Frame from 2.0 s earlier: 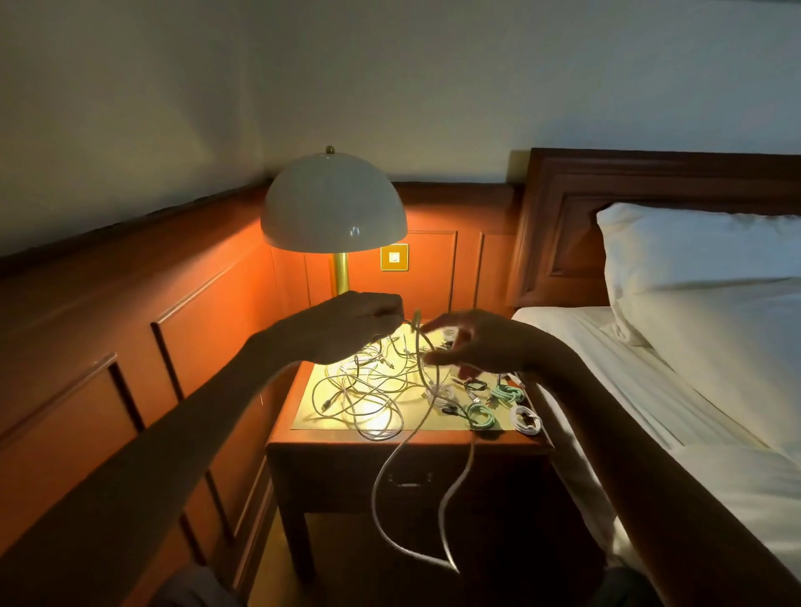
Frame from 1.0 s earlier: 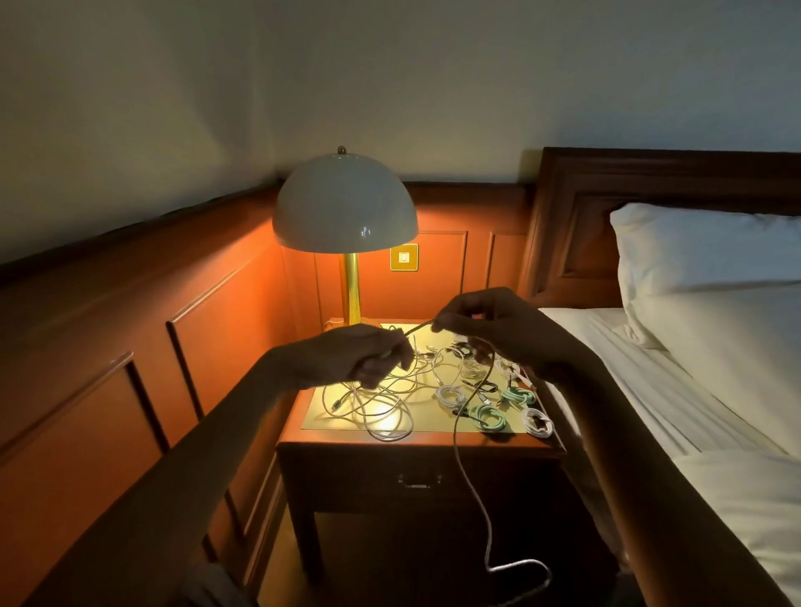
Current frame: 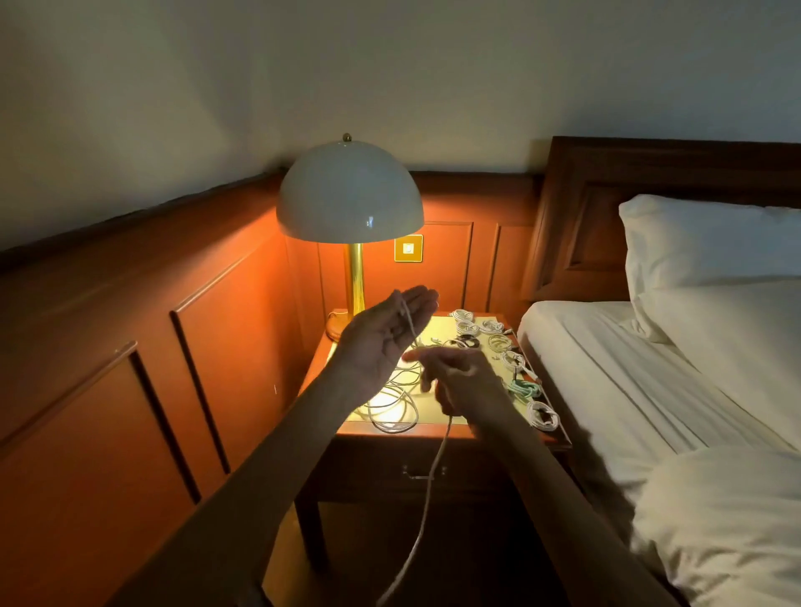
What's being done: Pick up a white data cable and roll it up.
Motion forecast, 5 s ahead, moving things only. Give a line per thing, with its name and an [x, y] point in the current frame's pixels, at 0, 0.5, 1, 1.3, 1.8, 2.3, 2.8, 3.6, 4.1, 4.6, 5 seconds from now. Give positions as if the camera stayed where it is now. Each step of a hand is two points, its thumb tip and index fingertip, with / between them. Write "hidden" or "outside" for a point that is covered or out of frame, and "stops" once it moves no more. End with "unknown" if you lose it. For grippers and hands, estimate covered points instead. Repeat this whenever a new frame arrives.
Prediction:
white data cable: [444, 419] [421, 349] [448, 359] [434, 336] [459, 365] [423, 336] [439, 362] [446, 368] [444, 389] [452, 358] [444, 366]
left hand: [406, 298]/[425, 297] [413, 310]/[441, 318] [436, 352]/[434, 381] [426, 305]/[451, 315] [454, 356]/[453, 379] [412, 306]/[430, 311] [445, 357]/[443, 382] [441, 331]/[451, 359] [438, 352]/[442, 382] [438, 322]/[444, 336] [440, 332]/[442, 346]
right hand: [421, 349]/[408, 358] [439, 338]/[431, 357] [452, 356]/[466, 362] [460, 340]/[449, 361] [465, 363]/[477, 360] [429, 366]/[416, 372] [447, 355]/[439, 338] [452, 336]/[455, 356] [459, 364]/[452, 350] [467, 349]/[443, 350] [445, 366]/[454, 347]

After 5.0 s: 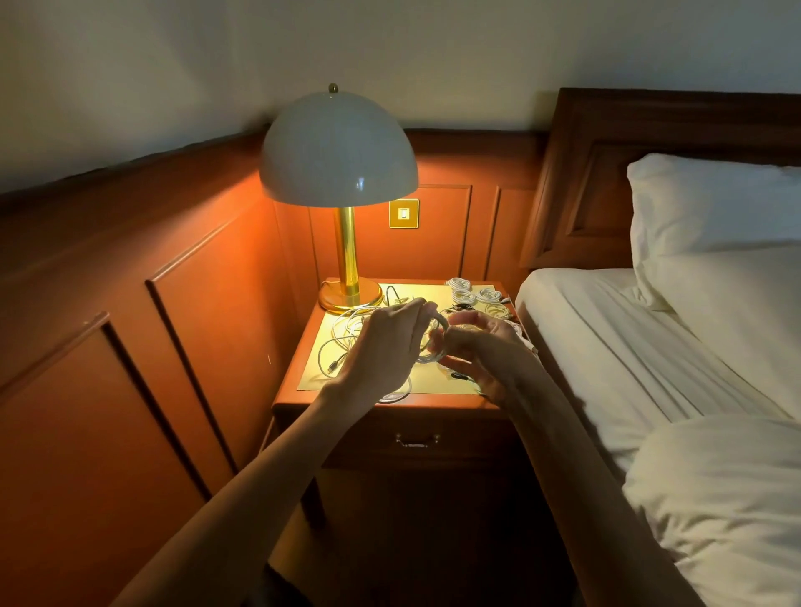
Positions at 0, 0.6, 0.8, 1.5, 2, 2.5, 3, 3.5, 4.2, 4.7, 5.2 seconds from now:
white data cable: [434, 337] [428, 333] [422, 332] [436, 337] [436, 347] [429, 349] [432, 353] [460, 342] [506, 329] [473, 316] [440, 331]
white data cable: hidden hidden hidden hidden hidden [379, 331] [379, 331] [379, 331] [379, 331] [410, 297] [400, 277]
left hand: [430, 301]/[433, 316] [424, 299]/[423, 330] [414, 299]/[419, 321] [426, 301]/[433, 335] [425, 313]/[426, 329] [423, 312]/[427, 344] [439, 330]/[436, 342] [456, 296]/[460, 336] [470, 315]/[450, 331] [414, 269]/[414, 273] [400, 250]/[400, 251]
right hand: [435, 336]/[445, 316] [446, 314]/[443, 303] [451, 315]/[455, 305] [463, 336]/[458, 326] [444, 340]/[423, 339] [426, 377]/[428, 384] [435, 359]/[429, 382] [454, 361]/[465, 356] [512, 331]/[514, 333] [479, 316]/[480, 319] [451, 328]/[457, 330]

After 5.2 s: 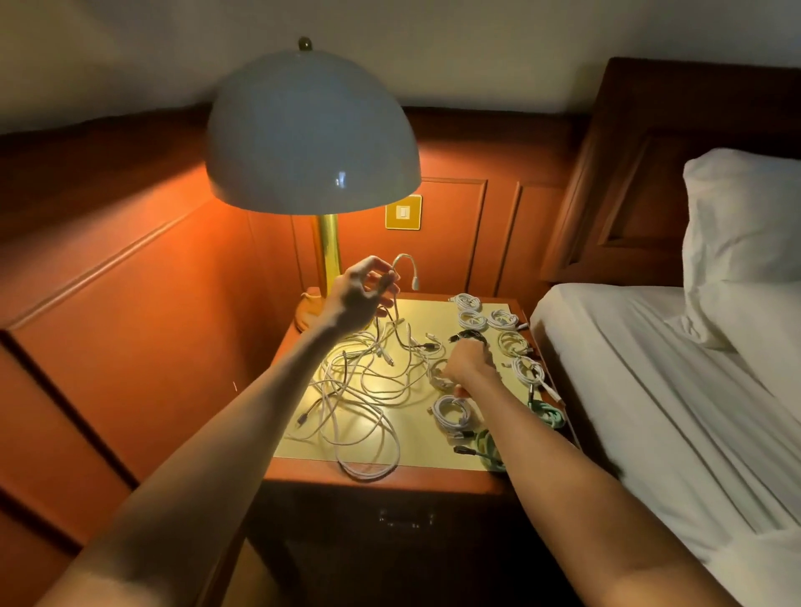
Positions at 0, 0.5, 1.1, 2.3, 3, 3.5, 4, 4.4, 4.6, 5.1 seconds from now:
white data cable: [442, 373] [425, 403] stops
white data cable: [393, 300] [418, 282] [414, 188] [481, 203] [505, 191] [409, 350] [498, 407] [424, 476] outside [564, 558]
left hand: [392, 275]/[391, 275] [405, 239]/[411, 233] [312, 223]/[344, 260] [390, 339]/[384, 339] [409, 326]/[417, 286] unknown
right hand: [456, 370]/[462, 371] [388, 295]/[379, 307] [506, 237]/[474, 228] [480, 229]/[461, 241] [505, 216]/[475, 227] [416, 415]/[410, 432] [435, 457]/[446, 477] [427, 484]/[436, 377] [601, 333]/[538, 332] [494, 498]/[471, 506]

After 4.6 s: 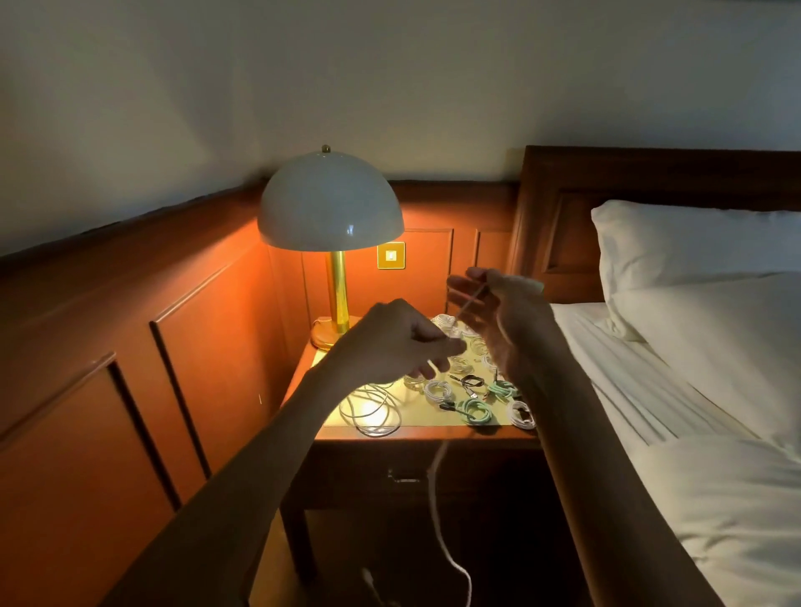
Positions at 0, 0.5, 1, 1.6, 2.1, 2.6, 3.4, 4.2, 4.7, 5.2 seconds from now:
white data cable: [441, 451] [501, 424] [482, 405] [435, 424] [440, 389] [434, 379] [414, 397] [406, 359] [436, 411] [414, 393]
left hand: [463, 347]/[452, 359] [430, 368]/[448, 343] [429, 343]/[450, 351] [401, 305]/[412, 298] [424, 336]/[454, 340] [428, 375]/[449, 397] [413, 382]/[438, 404] [398, 336]/[422, 339] [432, 405]/[432, 420] [408, 364]/[417, 397]
right hand: [484, 274]/[460, 277] [449, 354]/[440, 367] [416, 317]/[411, 321] [409, 367]/[398, 378] [440, 337]/[435, 355] [455, 348]/[452, 349] [434, 362]/[436, 370] [436, 362]/[427, 369] [436, 417]/[440, 407] [430, 365]/[425, 385]

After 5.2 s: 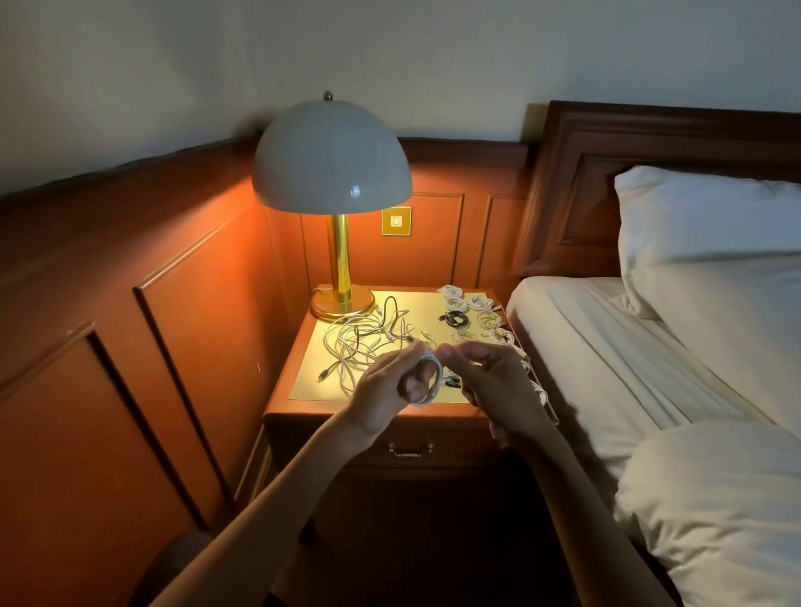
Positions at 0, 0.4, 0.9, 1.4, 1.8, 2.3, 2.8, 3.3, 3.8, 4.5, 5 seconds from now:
white data cable: [425, 377] [428, 367] [430, 352] [418, 361] [414, 360] [439, 352] [438, 358] [423, 368] [442, 355] [434, 360] [429, 366]
left hand: [419, 344]/[428, 381] [422, 339]/[424, 378] [426, 316]/[423, 362] [422, 324]/[409, 368] [421, 326]/[408, 368] [437, 323]/[441, 355] [438, 322]/[435, 358] [422, 323]/[436, 366] [444, 312]/[438, 356] [443, 321]/[431, 371] [424, 325]/[422, 363]
right hand: [444, 347]/[438, 369] [444, 350]/[436, 354] [449, 334]/[433, 333] [416, 362]/[415, 360] [416, 359]/[414, 358] [437, 352]/[435, 356] [434, 363]/[431, 361] [435, 358]/[433, 343] [466, 326]/[470, 319] [473, 335]/[468, 324] [469, 351]/[519, 335]

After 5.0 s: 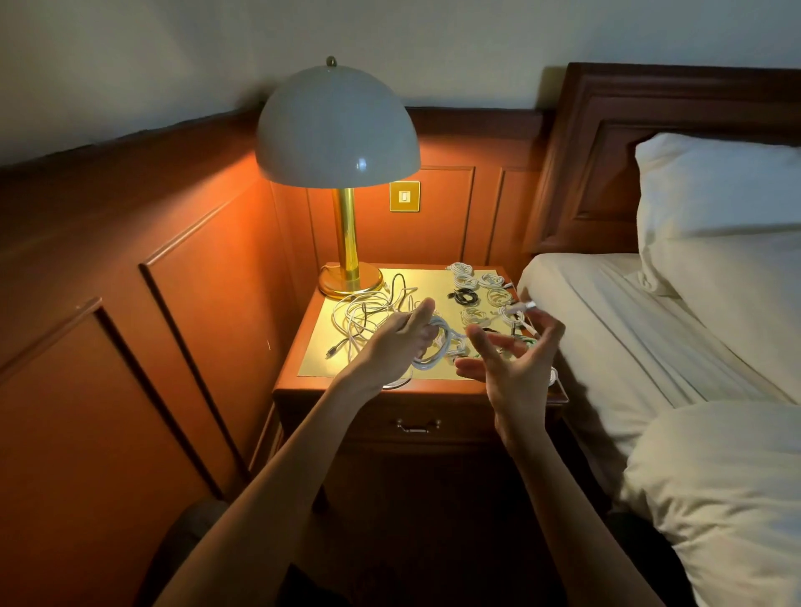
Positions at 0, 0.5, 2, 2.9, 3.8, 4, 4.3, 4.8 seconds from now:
white data cable: [436, 342] [442, 329] [440, 333] [421, 331] [419, 350] [420, 352] [442, 341] [489, 298]
left hand: [431, 300]/[428, 338] [436, 284]/[430, 330] [435, 289]/[441, 339] [405, 306]/[420, 321] [427, 335]/[429, 340] [435, 326]/[427, 342] [435, 310]/[443, 336] [416, 272]/[408, 283]
right hand: [477, 327]/[529, 311] [533, 319]/[505, 314] [455, 336]/[448, 326] [425, 364]/[408, 377] [424, 357]/[421, 385] [425, 364]/[419, 399] [453, 346]/[456, 339] [500, 295]/[501, 297]

